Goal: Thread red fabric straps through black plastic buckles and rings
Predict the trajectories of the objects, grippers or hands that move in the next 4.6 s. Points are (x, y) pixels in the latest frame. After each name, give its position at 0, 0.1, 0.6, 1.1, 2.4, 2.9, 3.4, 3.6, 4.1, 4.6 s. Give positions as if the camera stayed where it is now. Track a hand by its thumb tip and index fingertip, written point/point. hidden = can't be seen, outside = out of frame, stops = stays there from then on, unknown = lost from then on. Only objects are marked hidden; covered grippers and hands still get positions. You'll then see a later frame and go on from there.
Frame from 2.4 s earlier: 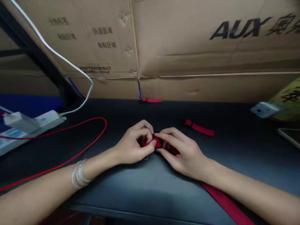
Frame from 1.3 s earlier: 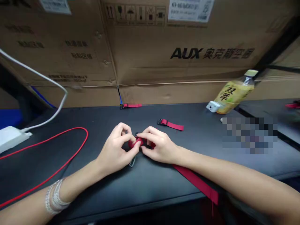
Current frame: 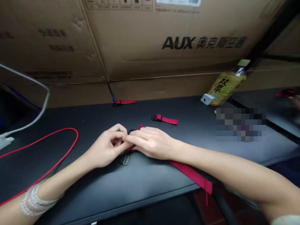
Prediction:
red strap with black buckle and ring: (133, 141) (132, 141) (127, 140) (130, 138) (131, 136) (133, 135) (132, 134) (133, 133) (137, 132) (150, 124)
left hand: (135, 141)/(128, 149) (136, 141)/(129, 148) (135, 138)/(129, 134) (138, 148)/(132, 133) (129, 131)/(129, 126) (133, 141)/(133, 133) (131, 137)/(130, 130) (132, 137)/(130, 131) (132, 142)/(132, 132) (133, 143)/(133, 137)
right hand: (134, 145)/(125, 137) (133, 144)/(125, 137) (130, 148)/(129, 136) (130, 146)/(131, 133) (139, 137)/(142, 137) (138, 134)/(139, 135) (139, 130)/(138, 130) (140, 130)/(139, 130) (145, 125)/(145, 126) (154, 118)/(156, 118)

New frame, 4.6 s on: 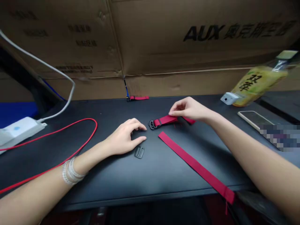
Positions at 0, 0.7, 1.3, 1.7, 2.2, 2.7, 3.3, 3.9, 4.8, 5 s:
red strap with black buckle and ring: (163, 121) (160, 126) (155, 131) (156, 130) (157, 129) (157, 129) (157, 129) (157, 128) (154, 125) (156, 122)
red strap with black buckle and ring: (187, 119) (165, 117) (158, 119) (157, 116) (158, 119) (158, 119) (161, 119) (161, 119) (167, 114) (167, 114)
long red fabric strap: (195, 164) (195, 164) (195, 164) (195, 164) (195, 164) (195, 164) (195, 164) (195, 164) (195, 164) (187, 165)
left hand: (147, 138)/(146, 132) (150, 147)/(145, 142) (151, 142)/(152, 127) (149, 143)/(153, 126) (148, 143)/(154, 127) (148, 145)/(153, 128) (147, 145)/(154, 127) (147, 144)/(155, 126) (146, 134)/(144, 123) (144, 134)/(143, 126)
right hand: (168, 115)/(170, 116) (160, 121)/(157, 114) (152, 131)/(151, 117) (153, 131)/(152, 117) (155, 128)/(153, 117) (155, 127)/(153, 117) (155, 127)/(152, 117) (156, 125)/(152, 117) (157, 127)/(158, 122) (160, 123)/(171, 124)

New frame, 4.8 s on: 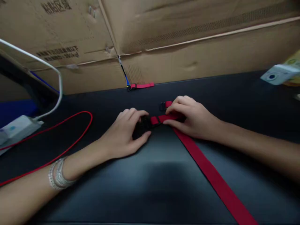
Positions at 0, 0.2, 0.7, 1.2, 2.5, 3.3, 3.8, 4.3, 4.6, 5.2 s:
red strap with black buckle and ring: (160, 119) (163, 116) (166, 115) stops
long red fabric strap: (212, 175) (208, 173) (179, 134) (206, 131) (202, 127) stops
black plastic slider buckle: (143, 145) (143, 145) (145, 152) (146, 160) (153, 141) (155, 142) stops
black plastic hook ring: (140, 127) (139, 127) (151, 142) (151, 141) hidden (159, 131) stops
left hand: (150, 132)/(148, 117) (148, 132)/(146, 121) (149, 146)/(156, 141) (152, 161)/(151, 139) (152, 143)/(155, 140) (156, 145)/(155, 140) (156, 146)/(158, 140) stops
right hand: (165, 122)/(167, 115) (169, 117)/(185, 117) (170, 132)/(173, 131) (166, 136)/(167, 134) (163, 144)/(163, 139) (163, 149)/(167, 145) (162, 149)/(164, 147) stops

